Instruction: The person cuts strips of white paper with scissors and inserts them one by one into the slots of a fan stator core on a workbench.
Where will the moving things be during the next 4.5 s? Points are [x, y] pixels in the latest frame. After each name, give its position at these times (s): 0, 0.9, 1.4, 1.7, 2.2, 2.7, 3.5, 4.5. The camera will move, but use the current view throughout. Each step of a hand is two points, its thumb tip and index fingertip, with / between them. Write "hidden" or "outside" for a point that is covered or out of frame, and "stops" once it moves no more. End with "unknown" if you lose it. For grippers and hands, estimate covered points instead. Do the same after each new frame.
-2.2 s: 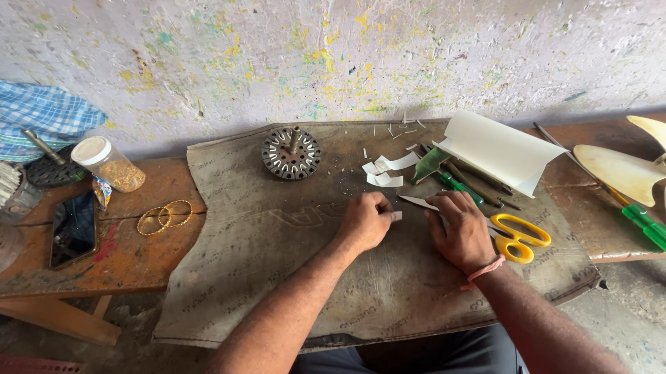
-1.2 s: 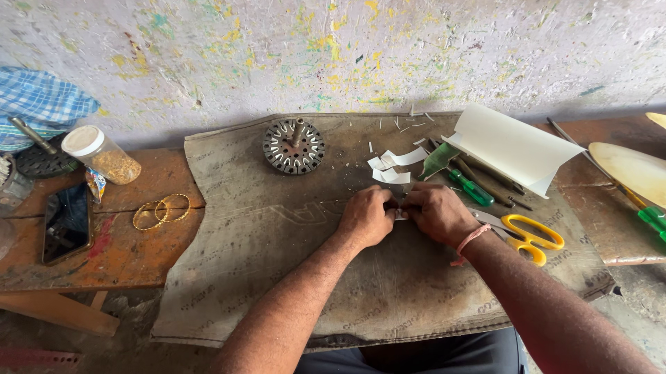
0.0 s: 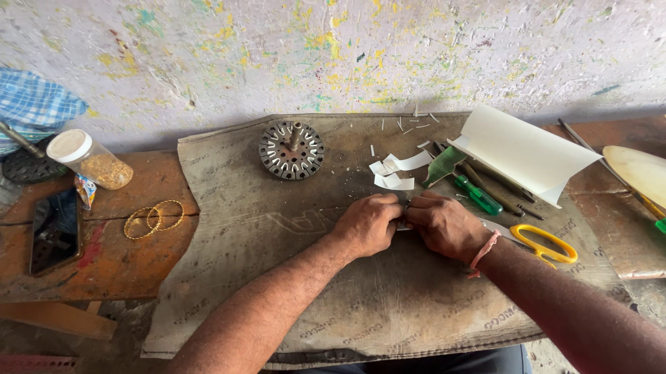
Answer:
yellow-handled scissors: [512, 237] [521, 233] [540, 232] [528, 237] [513, 227] [513, 222] [509, 220] [515, 228]
left hand: [390, 224]/[394, 220] [390, 231]/[395, 223] [409, 227]/[397, 223] [405, 239]/[398, 234] [404, 239]/[397, 232] [403, 240]/[396, 235] [407, 233]/[397, 228] [408, 232]/[397, 227]
right hand: [414, 225]/[407, 222] [465, 220]/[452, 216] [453, 195]/[430, 177] [430, 222]/[434, 211] [419, 220]/[423, 217] [425, 214]/[429, 211] [419, 222]/[423, 214] [429, 218]/[429, 206]

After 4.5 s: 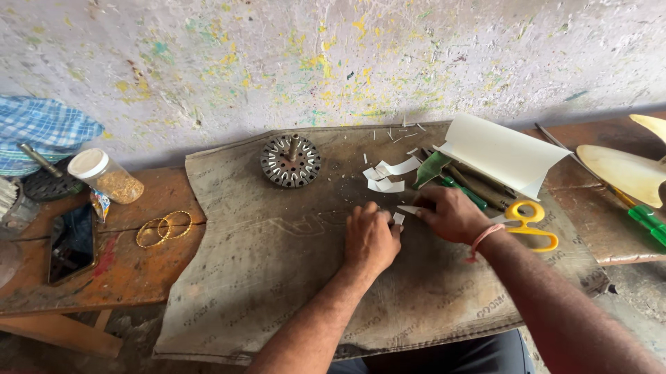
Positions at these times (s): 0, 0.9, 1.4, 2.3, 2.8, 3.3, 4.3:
small white paper piece: [399, 218] [395, 219] [396, 218] [385, 162] [379, 131] [373, 132] [372, 145]
left hand: [400, 227]/[390, 224] [375, 232]/[388, 201] [375, 229]/[387, 206] [397, 196]/[389, 191] [368, 137]/[369, 129] [368, 139]/[366, 136] [367, 150]/[365, 146]
right hand: [419, 214]/[418, 204] [418, 236]/[396, 222] [423, 239]/[403, 226] [417, 175]/[417, 175] [385, 133]/[387, 121] [378, 136]/[376, 130] [378, 149]/[381, 148]

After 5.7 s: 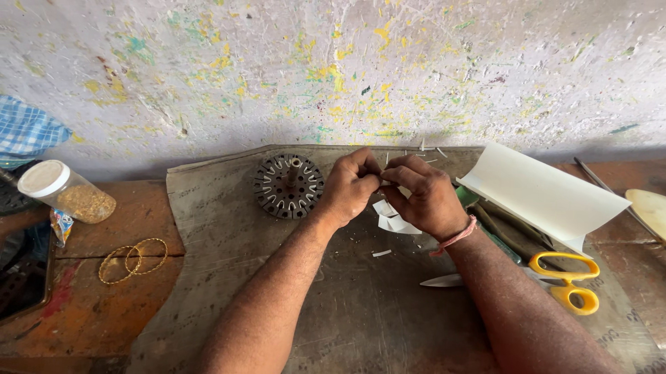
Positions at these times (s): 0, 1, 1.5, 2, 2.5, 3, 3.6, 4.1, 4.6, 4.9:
fan stator core with shaft: [288, 187] [288, 187] [289, 186] [310, 189] [323, 201] [343, 212] [364, 194] [365, 191] [372, 194] [372, 197]
small white paper piece: [382, 181] [386, 182] [389, 183] [400, 172] [403, 173] [404, 172] [399, 175] [394, 182] [393, 184] [389, 190]
left hand: [377, 181]/[378, 178] [239, 139]/[236, 137] [264, 156]/[256, 161] [316, 159]/[313, 155] [318, 182]/[329, 169] [343, 205]/[333, 188] [364, 159]/[350, 165] [372, 157]/[367, 144] [378, 225]/[383, 154] [380, 238]/[383, 153]
right hand: [385, 192]/[384, 175] [390, 190]/[391, 182] [392, 191]/[395, 186] [404, 179]/[408, 174] [407, 180]/[411, 174] [407, 179]/[411, 174] [402, 183]/[404, 175] [400, 190]/[401, 180] [401, 192]/[402, 181] [398, 197]/[398, 186]

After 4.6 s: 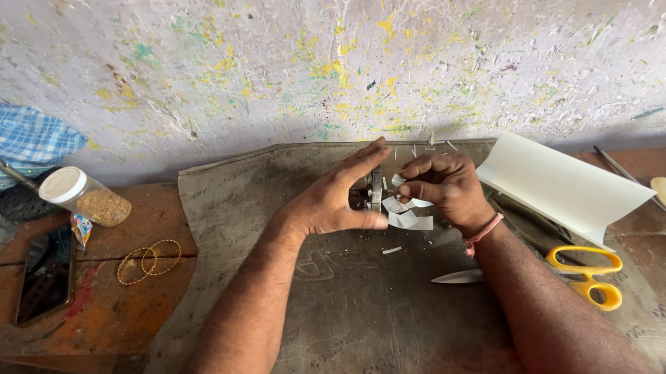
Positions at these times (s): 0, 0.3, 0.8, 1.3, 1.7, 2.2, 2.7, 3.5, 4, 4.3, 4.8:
small white paper piece: [398, 181] [393, 186] [390, 197] [389, 203] stops
left hand: [382, 222]/[386, 150] [385, 235]/[386, 149] [382, 241]/[389, 159] stops
right hand: [406, 188]/[406, 177] [403, 193]/[403, 182] [398, 206]/[399, 194] [396, 202]/[401, 196] [395, 201]/[400, 197] [397, 206]/[399, 198] [394, 212]/[395, 203] [395, 212]/[392, 203] [395, 205]/[394, 197] stops

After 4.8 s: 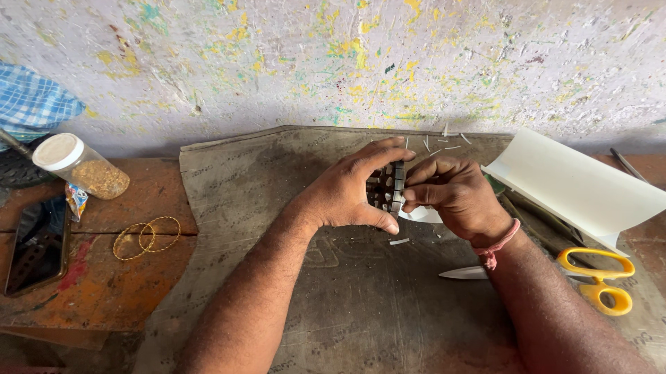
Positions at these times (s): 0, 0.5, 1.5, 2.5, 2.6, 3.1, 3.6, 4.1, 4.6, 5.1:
fan stator core with shaft: [391, 188] [391, 186] [386, 184] [388, 184] [388, 184] [386, 178] [361, 176] [351, 172] [341, 167] [341, 167]
small white paper piece: [403, 198] [401, 197] [398, 190] [399, 187] [399, 187] [395, 187] [405, 171] [414, 168] [427, 192] [417, 187]
left hand: [393, 236]/[409, 152] [393, 236]/[405, 143] [387, 229]/[395, 141] [386, 230]/[396, 146] [386, 229]/[396, 146] [388, 220]/[393, 143] [339, 181]/[358, 132] [403, 164]/[397, 140] [427, 190]/[426, 193] [413, 184]/[417, 187]
right hand: [411, 192]/[410, 186] [410, 192]/[412, 184] [401, 199]/[410, 191] [401, 199]/[410, 196] [401, 200]/[411, 198] [399, 198]/[404, 195] [421, 168]/[415, 178] [429, 167]/[424, 174] [527, 248]/[524, 230] [589, 290]/[561, 260]

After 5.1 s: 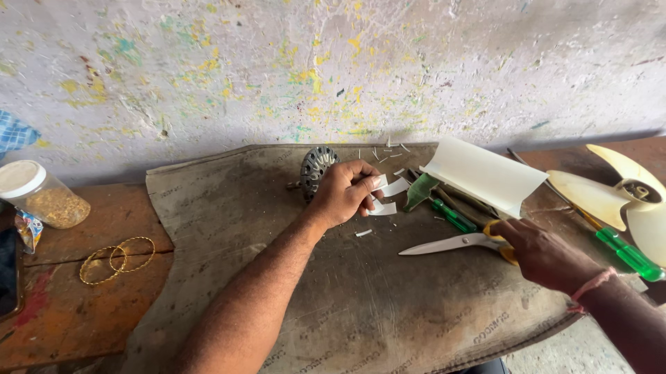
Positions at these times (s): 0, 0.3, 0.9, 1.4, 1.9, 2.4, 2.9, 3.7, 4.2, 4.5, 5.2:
yellow-handled scissors: [483, 240] [483, 233] [414, 202] [412, 204] stops
small white paper piece: [380, 182] [373, 181] [371, 178] [369, 165] [386, 144] [387, 148] stops
left hand: [377, 180]/[380, 183] [371, 177]/[371, 182] [368, 176]/[369, 179] [366, 162]/[366, 167] [384, 141]/[382, 146] [383, 146]/[385, 151] stops
right hand: [508, 247]/[487, 228] [514, 267]/[496, 223] [429, 234]/[411, 197] [428, 242]/[407, 201] [417, 247]/[403, 202] [409, 250]/[405, 201] [410, 249]/[404, 200] [414, 249]/[407, 201] [416, 248]/[407, 201] [418, 245]/[409, 203] [411, 248]/[408, 202]

